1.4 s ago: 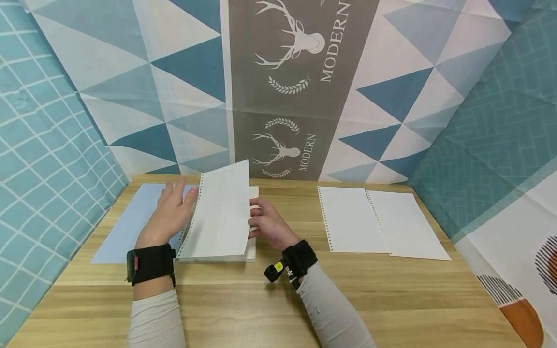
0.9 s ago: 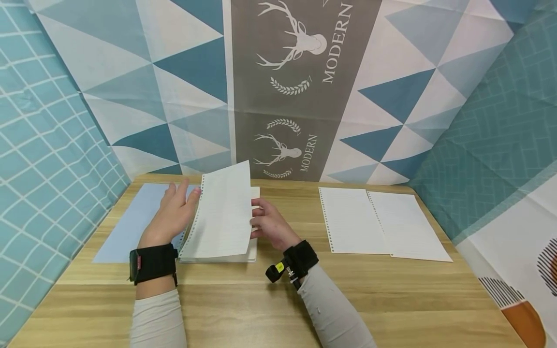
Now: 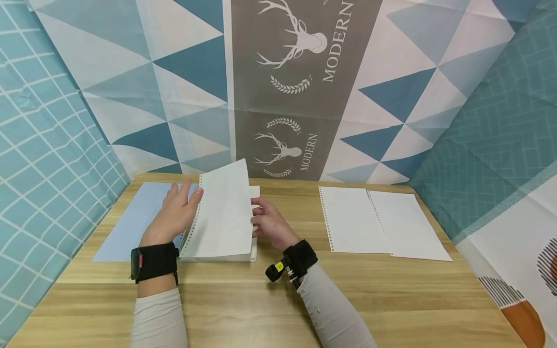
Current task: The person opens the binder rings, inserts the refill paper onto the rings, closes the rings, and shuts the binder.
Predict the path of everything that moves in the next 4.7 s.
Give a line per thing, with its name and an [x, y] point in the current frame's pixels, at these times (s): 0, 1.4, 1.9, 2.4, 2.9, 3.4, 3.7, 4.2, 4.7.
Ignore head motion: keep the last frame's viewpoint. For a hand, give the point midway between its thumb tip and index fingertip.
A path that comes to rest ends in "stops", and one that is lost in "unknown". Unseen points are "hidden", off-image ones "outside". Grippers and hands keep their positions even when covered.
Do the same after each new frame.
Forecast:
right hand: [242, 212] [242, 211] [243, 212] [243, 214] [244, 214] [244, 214] [245, 215] [247, 216] [256, 210]

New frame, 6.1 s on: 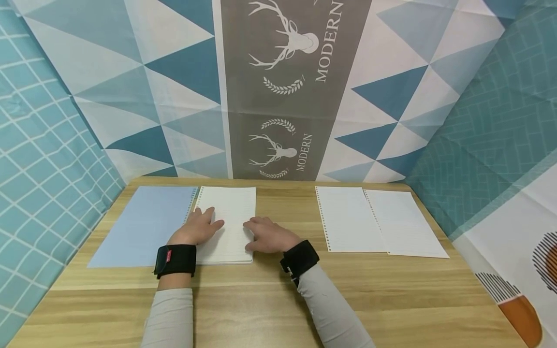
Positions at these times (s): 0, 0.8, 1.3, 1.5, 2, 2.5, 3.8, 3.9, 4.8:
left hand: [210, 217] [214, 215] [232, 212] [242, 212] [262, 215] [281, 225] [314, 256] [315, 259] [279, 246]
right hand: [239, 239] [240, 235] [263, 211] [272, 206] [295, 198] [320, 199] [365, 220] [365, 221] [364, 225]

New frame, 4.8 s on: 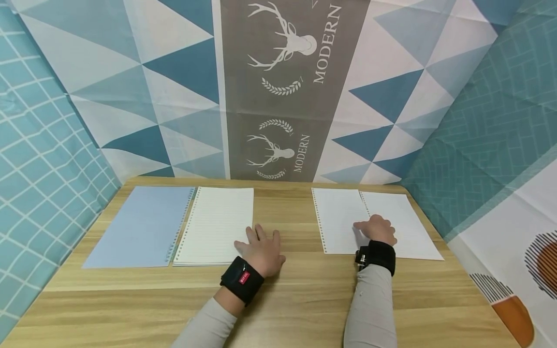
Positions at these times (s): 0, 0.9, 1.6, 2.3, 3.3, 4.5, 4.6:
ring binder with light blue cover: [181, 226] [208, 226] [226, 229] [240, 224] stops
white punched refill sheet: [218, 224] [245, 225] [262, 225] [274, 222] stops
white punched refill sheet: [345, 220] [345, 220] [342, 220] [346, 220] [347, 221] [346, 204] [347, 201]
left hand: [276, 246] [297, 254] [293, 246] [307, 250] [316, 253] [324, 239] [324, 236]
right hand: [360, 226] [361, 224] [360, 227] [366, 232] [376, 222] [371, 210] [371, 208]

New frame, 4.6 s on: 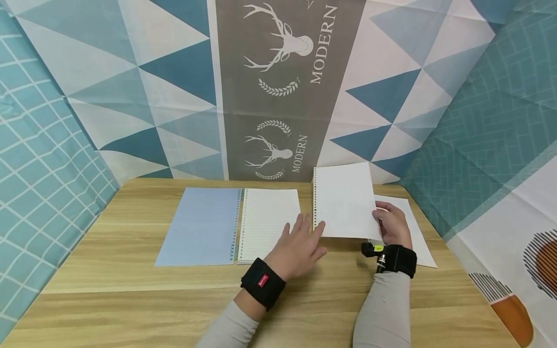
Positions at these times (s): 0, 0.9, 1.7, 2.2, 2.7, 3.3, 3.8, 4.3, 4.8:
white punched refill sheet: [345, 201] [342, 193] [332, 190] [325, 202] [325, 218] [331, 225] [321, 209] [317, 203] [303, 200]
left hand: [321, 236] [303, 214] [285, 202] unknown
right hand: [370, 208] [370, 196] [361, 189] [349, 188] [342, 202] [347, 219] [342, 209] [339, 201] [325, 197]

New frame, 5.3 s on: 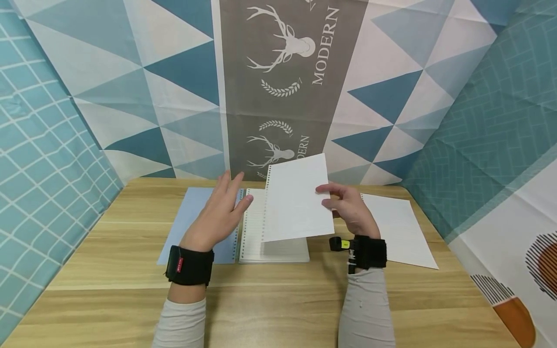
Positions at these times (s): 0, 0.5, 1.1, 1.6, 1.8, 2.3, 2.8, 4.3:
white punched refill sheet: [298, 198] [287, 200] [276, 205] [271, 210] [269, 212] [270, 211] [270, 211] [268, 207]
left hand: [241, 185] [243, 186] [257, 192] [265, 198] [265, 199] [268, 204] unknown
right hand: [315, 197] [305, 196] [292, 198] [284, 203] stops

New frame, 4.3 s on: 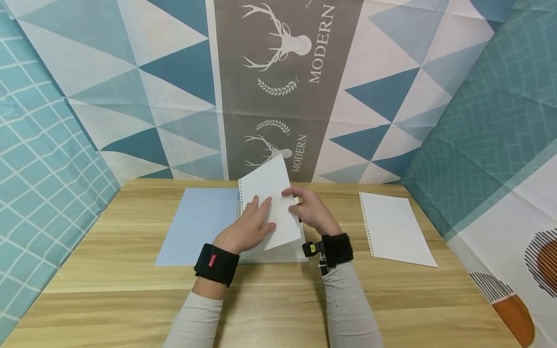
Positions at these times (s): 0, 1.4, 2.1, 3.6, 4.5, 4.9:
white punched refill sheet: [265, 207] [266, 208] [266, 208] [272, 213] stops

